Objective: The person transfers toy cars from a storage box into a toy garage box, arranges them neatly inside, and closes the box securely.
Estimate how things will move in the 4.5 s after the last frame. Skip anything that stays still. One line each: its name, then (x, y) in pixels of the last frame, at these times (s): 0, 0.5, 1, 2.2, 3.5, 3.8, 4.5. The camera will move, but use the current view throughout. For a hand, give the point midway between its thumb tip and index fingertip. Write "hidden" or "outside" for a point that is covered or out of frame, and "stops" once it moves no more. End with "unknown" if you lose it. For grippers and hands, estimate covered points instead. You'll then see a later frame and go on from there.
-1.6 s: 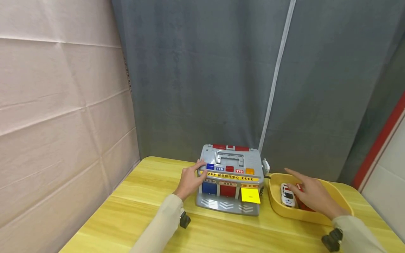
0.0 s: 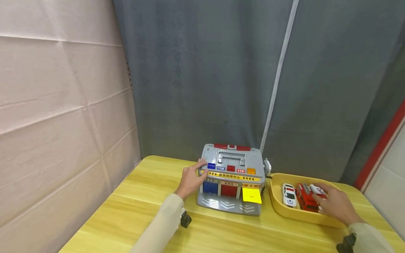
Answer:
white toy ambulance: (318, 190) (319, 194) (319, 194) (320, 196) hidden hidden (292, 199)

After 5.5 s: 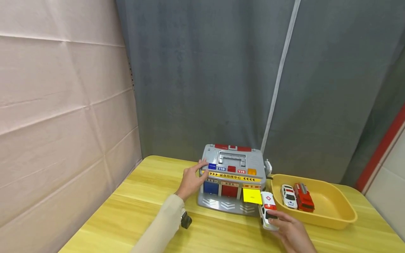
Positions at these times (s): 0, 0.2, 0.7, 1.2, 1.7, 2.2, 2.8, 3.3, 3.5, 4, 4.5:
white toy ambulance: (268, 211) (263, 212) (253, 213) (251, 210) (250, 206) hidden hidden hidden hidden hidden hidden
right hand: (268, 217) (262, 217) (252, 214) (252, 208) (251, 206) (250, 207) (253, 210) (252, 216) (261, 209) (262, 191) (257, 184)

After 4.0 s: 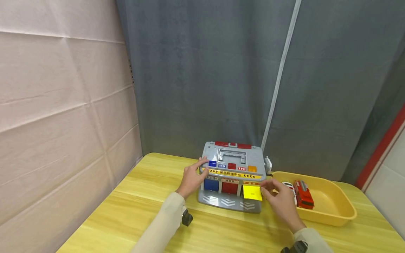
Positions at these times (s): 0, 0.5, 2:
right hand: (262, 189) (257, 181) (255, 179)

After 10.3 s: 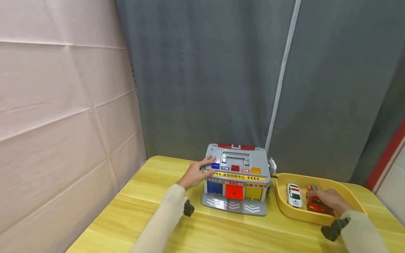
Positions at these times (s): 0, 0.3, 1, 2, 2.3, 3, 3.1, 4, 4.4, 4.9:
red toy fire truck: (316, 199) (318, 196) (316, 193) (303, 190) (295, 192) (284, 197) (283, 198) (263, 207) (253, 207) (239, 211)
right hand: (315, 198) (317, 195) (318, 188) (311, 192) (301, 195) (289, 202) (288, 203) (268, 214) (256, 213) (240, 210)

